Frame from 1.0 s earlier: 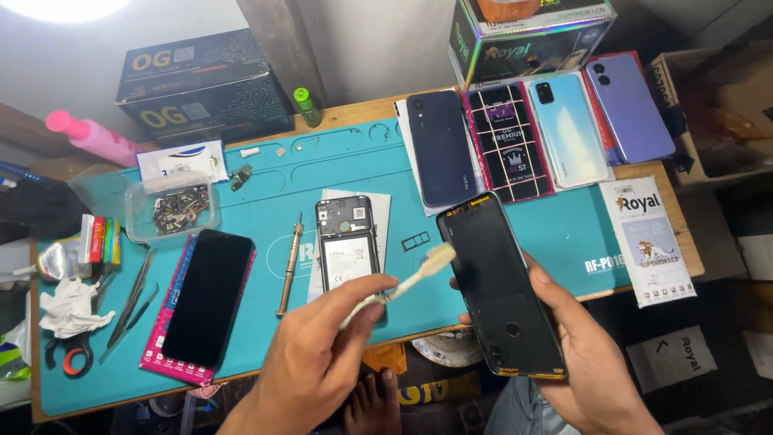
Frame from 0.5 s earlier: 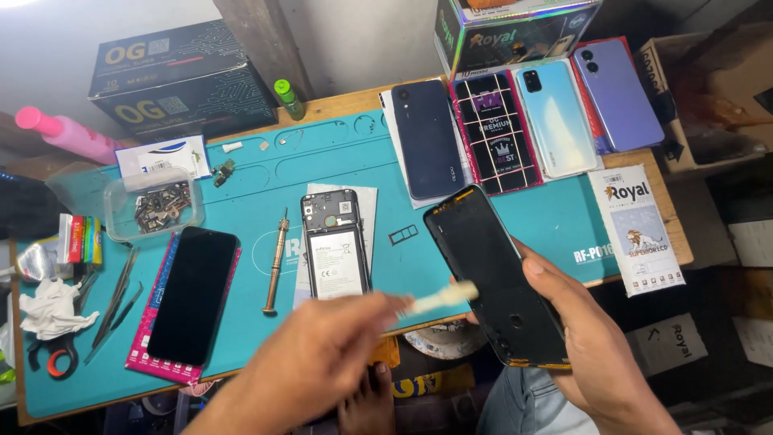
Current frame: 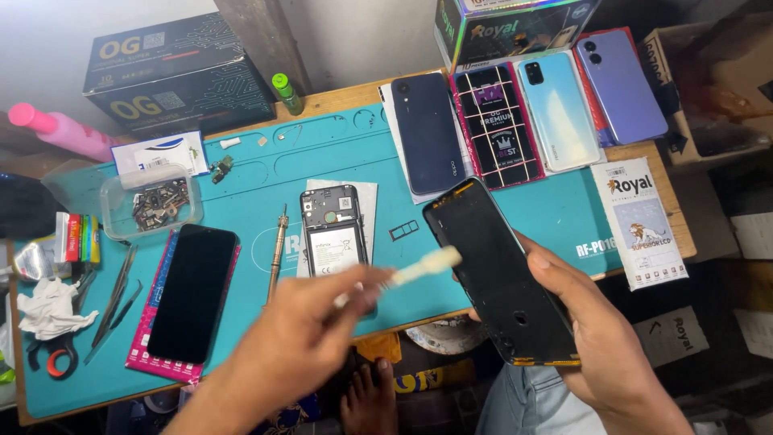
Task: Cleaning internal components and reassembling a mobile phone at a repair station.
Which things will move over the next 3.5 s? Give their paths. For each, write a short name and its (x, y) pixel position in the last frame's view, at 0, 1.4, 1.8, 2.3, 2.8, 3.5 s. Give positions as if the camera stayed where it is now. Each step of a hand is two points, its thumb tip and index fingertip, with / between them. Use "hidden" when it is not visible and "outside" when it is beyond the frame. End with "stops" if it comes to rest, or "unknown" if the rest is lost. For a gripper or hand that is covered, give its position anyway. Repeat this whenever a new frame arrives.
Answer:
white and green toothbrush: (396, 279) (406, 291) (427, 323) (366, 221) (429, 269) (445, 289)
black phone back cover: (499, 275) (509, 285) (500, 291) (488, 274) (589, 220) (511, 228)
left hand: (385, 319)/(410, 306) (376, 309)/(401, 297) (378, 324)/(406, 303) (390, 260)/(388, 275) (424, 292)/(442, 270) (415, 315)/(452, 286)
right hand: (533, 256)/(483, 231) (545, 254)/(487, 238) (558, 248)/(485, 246) (629, 219)/(509, 209) (635, 225)/(552, 158) (595, 182)/(478, 222)

